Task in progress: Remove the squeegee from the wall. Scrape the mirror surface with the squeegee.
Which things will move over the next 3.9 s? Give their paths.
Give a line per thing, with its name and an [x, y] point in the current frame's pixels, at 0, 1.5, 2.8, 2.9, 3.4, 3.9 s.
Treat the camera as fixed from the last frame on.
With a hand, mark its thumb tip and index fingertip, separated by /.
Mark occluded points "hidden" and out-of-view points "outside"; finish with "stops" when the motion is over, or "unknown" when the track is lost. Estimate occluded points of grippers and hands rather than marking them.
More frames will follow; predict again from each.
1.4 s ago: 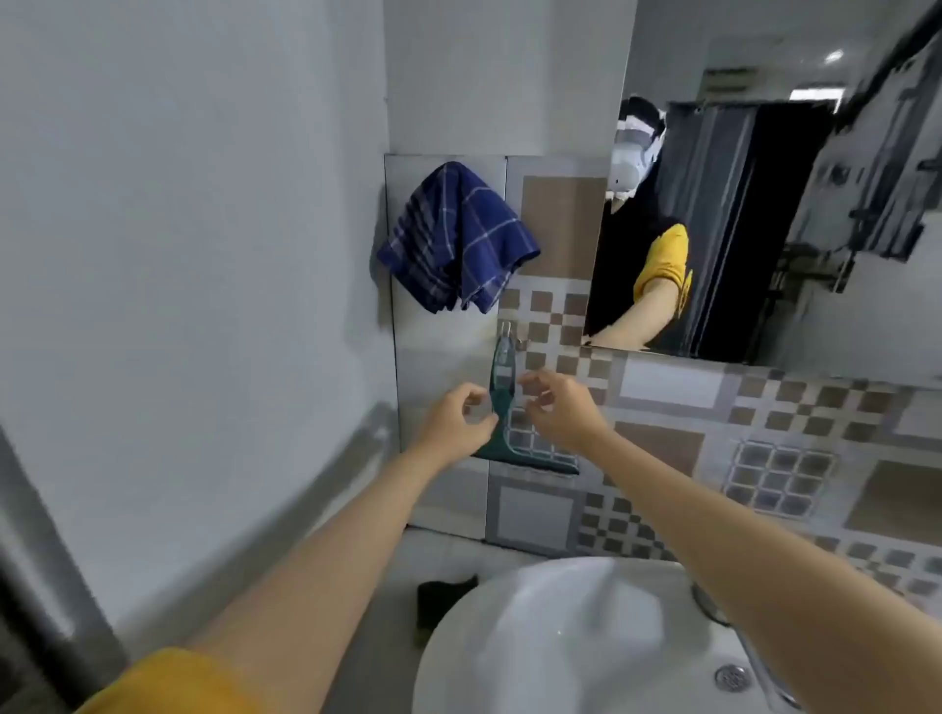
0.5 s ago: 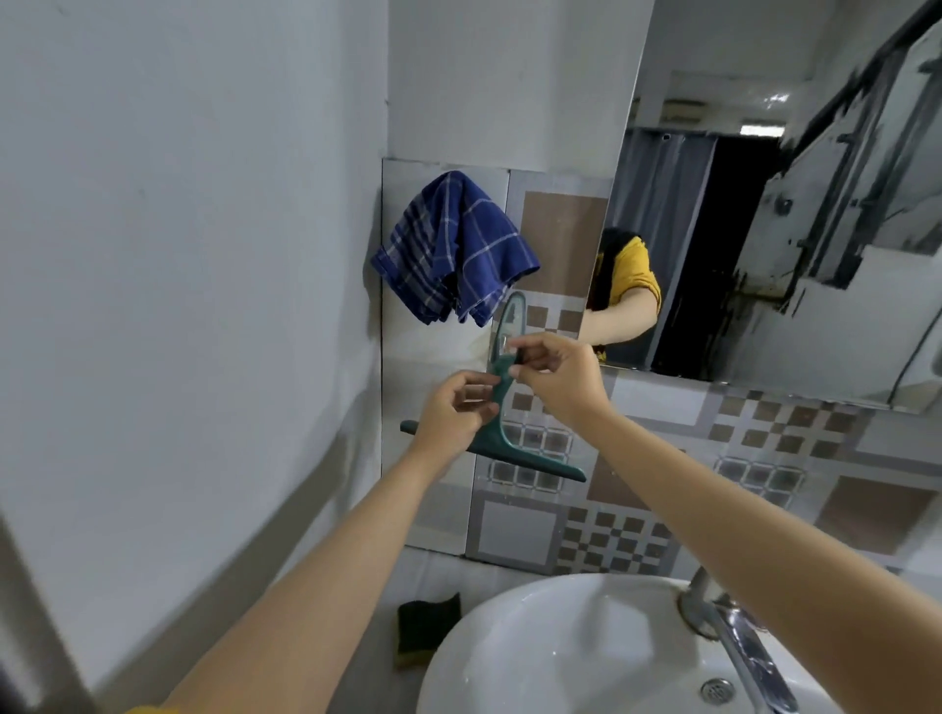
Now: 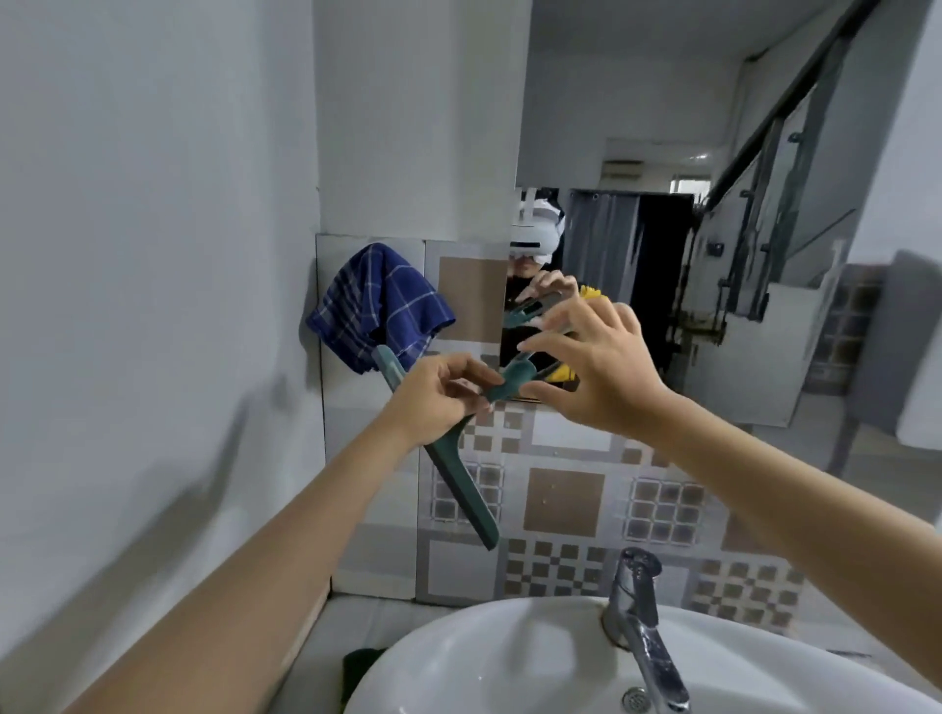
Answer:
teal squeegee: [468, 403] outside outside outside outside outside
left hand: [486, 405]/[502, 384] [515, 237]/[524, 137] [509, 241]/[525, 135] [509, 241]/[525, 135] [502, 241]/[517, 138] [500, 243]/[522, 137]
right hand: [524, 382]/[530, 344] outside outside outside outside [930, 32]/[939, 32]

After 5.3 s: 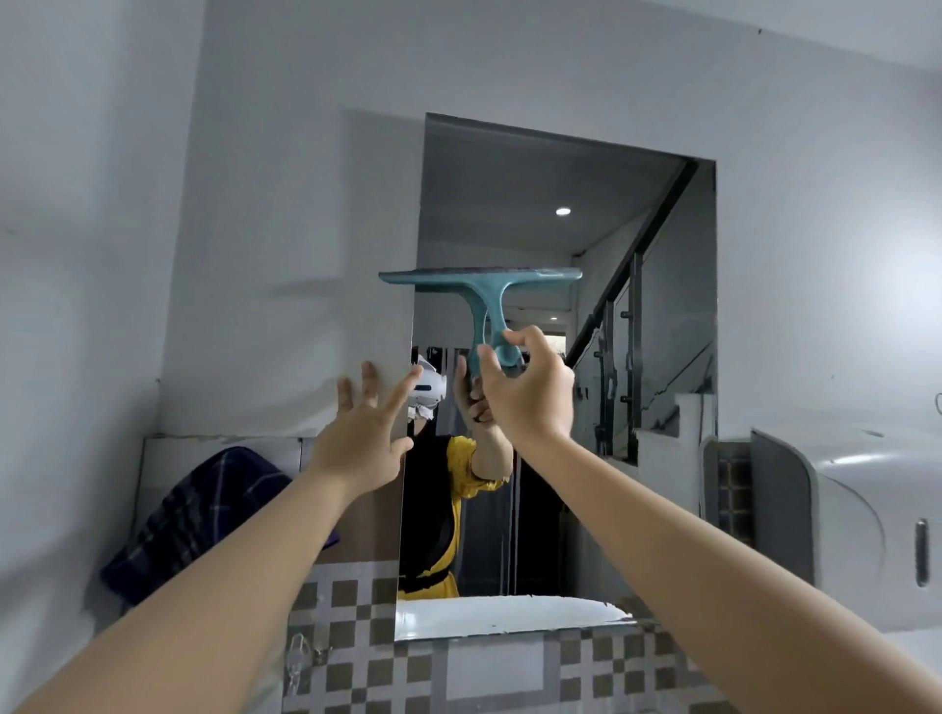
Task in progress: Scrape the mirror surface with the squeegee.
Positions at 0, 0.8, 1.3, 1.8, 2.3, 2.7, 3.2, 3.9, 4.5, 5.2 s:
teal squeegee: [493, 303] [600, 325] [657, 341] [692, 372] [677, 389] [604, 409] [494, 417] [540, 431] [661, 452] [688, 495]
left hand: [409, 437]/[418, 361] [414, 468]/[420, 383] [407, 467]/[424, 384] [407, 471]/[422, 384] [395, 468]/[415, 385] [410, 494]/[409, 420] [417, 517]/[407, 427] [420, 559]/[403, 459] [420, 554]/[407, 452] [416, 551]/[405, 454]
right hand: [488, 341]/[504, 336] [629, 365]/[634, 341] [694, 384]/[694, 362] [717, 418]/[724, 406] [677, 420]/[689, 422] [590, 418]/[601, 433] [477, 457]/[491, 460] [559, 487]/[573, 463] [692, 513]/[700, 488] [690, 548]/[707, 542]

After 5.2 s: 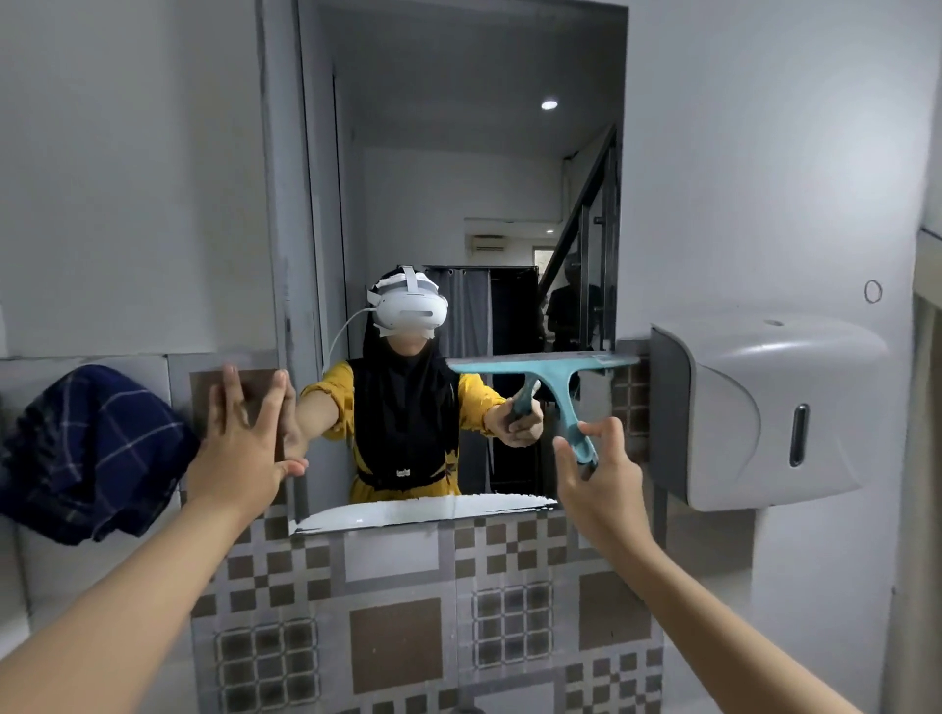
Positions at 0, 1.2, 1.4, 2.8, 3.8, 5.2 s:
teal squeegee: [561, 392] [312, 424] [321, 438] [548, 455] [512, 507] [322, 568]
left hand: [305, 457]/[274, 365] [300, 517]/[274, 427] [303, 534]/[280, 443] [297, 533]/[283, 454] [297, 528]/[282, 452] [246, 553]/[252, 466]
right hand: [558, 441]/[575, 435] [315, 460]/[336, 462] [326, 492]/[346, 486] [573, 517]/[589, 498] [511, 542]/[523, 548] [312, 606]/[321, 615]

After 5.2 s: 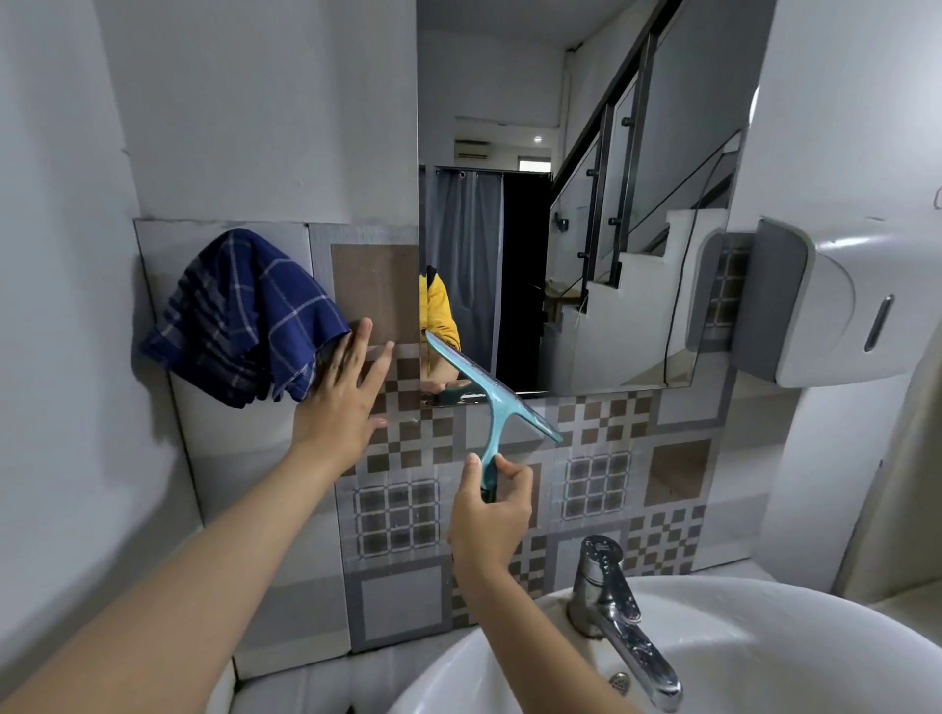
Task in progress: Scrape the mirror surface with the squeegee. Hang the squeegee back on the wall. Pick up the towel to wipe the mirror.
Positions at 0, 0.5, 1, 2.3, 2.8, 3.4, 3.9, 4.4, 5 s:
teal squeegee: [497, 423] [505, 449] [508, 465] [387, 516] [345, 529] [346, 515] stops
blue plaid towel: [243, 317] [243, 317] [243, 317] [243, 317] [243, 317] [243, 317] [276, 319] [282, 322] [338, 331]
left hand: [381, 422]/[385, 342] [374, 420]/[385, 341] [420, 404]/[397, 357] [386, 518]/[394, 479] [343, 536]/[337, 495] [324, 477]/[313, 450] [216, 269]/[230, 250] [229, 257]/[226, 238] [288, 305]/[255, 269]
right hand: [473, 458]/[484, 465] [494, 495]/[506, 499] [530, 516]/[540, 497] [412, 425]/[419, 378] [340, 444]/[340, 404] [343, 378]/[350, 362] [277, 240]/[281, 219] [250, 238]/[237, 216] [325, 235]/[276, 186]

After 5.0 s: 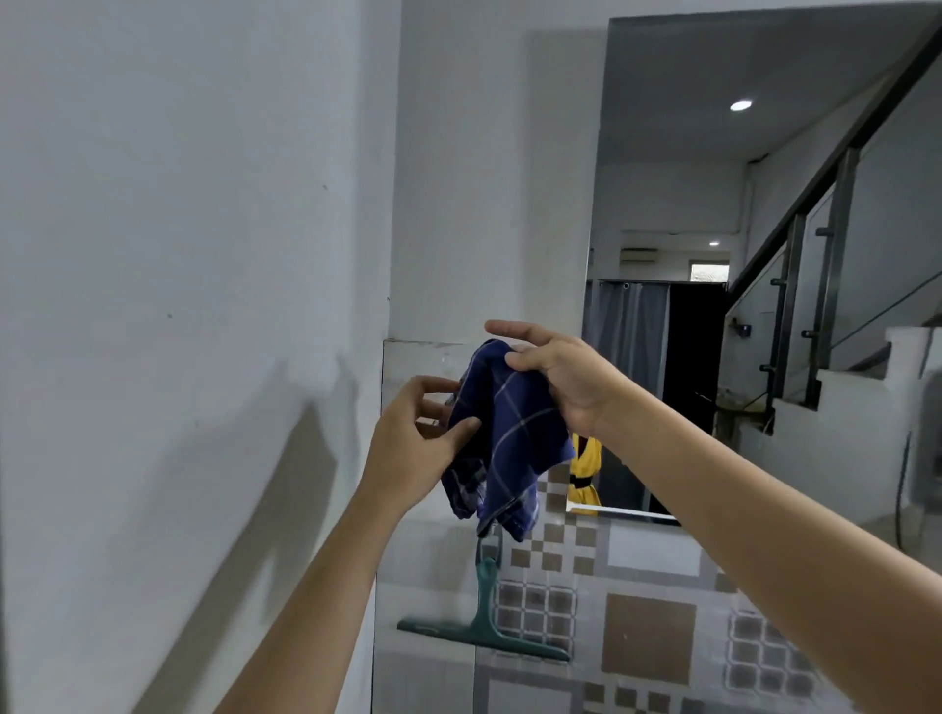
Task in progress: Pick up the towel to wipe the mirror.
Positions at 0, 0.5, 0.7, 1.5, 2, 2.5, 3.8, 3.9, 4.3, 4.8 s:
blue plaid towel: [505, 434] [652, 486] [771, 468] outside outside [806, 77] [902, 157] [921, 160] [929, 195] [723, 202]
left hand: [476, 414]/[458, 387] [626, 390]/[660, 397] [742, 350]/[796, 364] [921, 262]/[894, 244] [644, 324]/[616, 204] [625, 326]/[608, 208] [626, 323]/[617, 208] [623, 324]/[616, 207] [625, 322]/[612, 208] [624, 326]/[600, 226]
right hand: [507, 365]/[479, 332] [705, 431]/[698, 375] [861, 433]/[866, 342] outside [927, 81]/outside [735, 87]/[765, 14] [828, 177]/[850, 109] [849, 180]/[876, 110] [856, 193]/[911, 134] [656, 199]/[695, 143]

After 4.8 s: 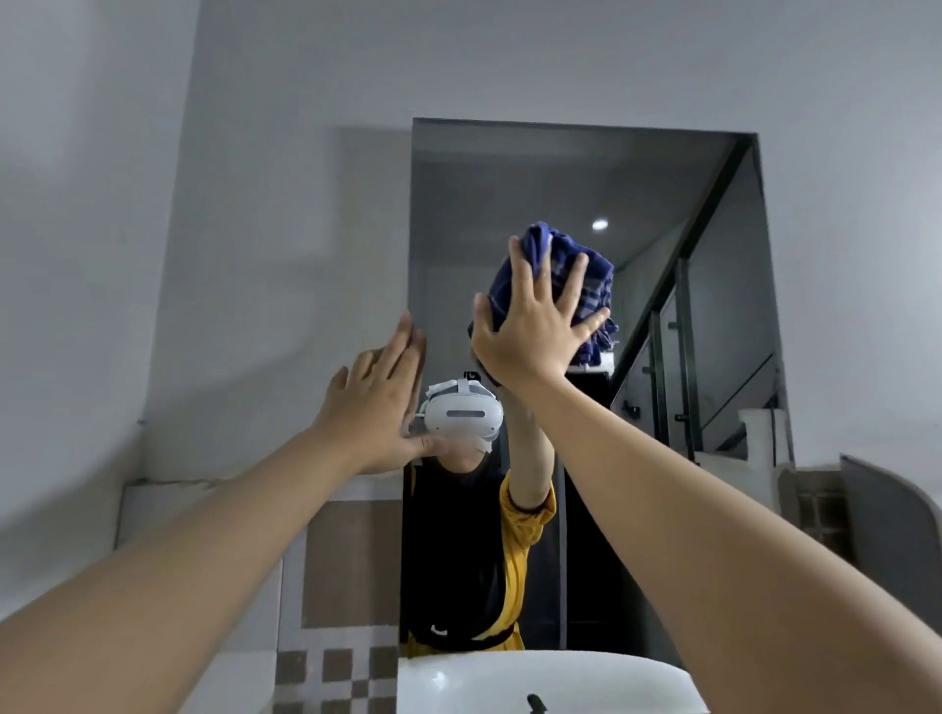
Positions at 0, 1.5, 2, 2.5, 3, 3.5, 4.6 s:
blue plaid towel: [551, 299] [762, 381] [628, 400] [468, 369] [520, 406] [698, 410] [583, 466]
left hand: [455, 445]/[419, 325] [439, 525]/[406, 402] [428, 617]/[409, 460] [426, 607]/[404, 462] [422, 608]/[406, 462] [423, 616]/[407, 459] [420, 635]/[402, 511]
right hand: [480, 295]/[513, 239] [691, 385]/[720, 334] [556, 403]/[589, 349] [402, 402]/[406, 338] [485, 463]/[457, 405] [645, 445]/[638, 381] [504, 474]/[532, 419]

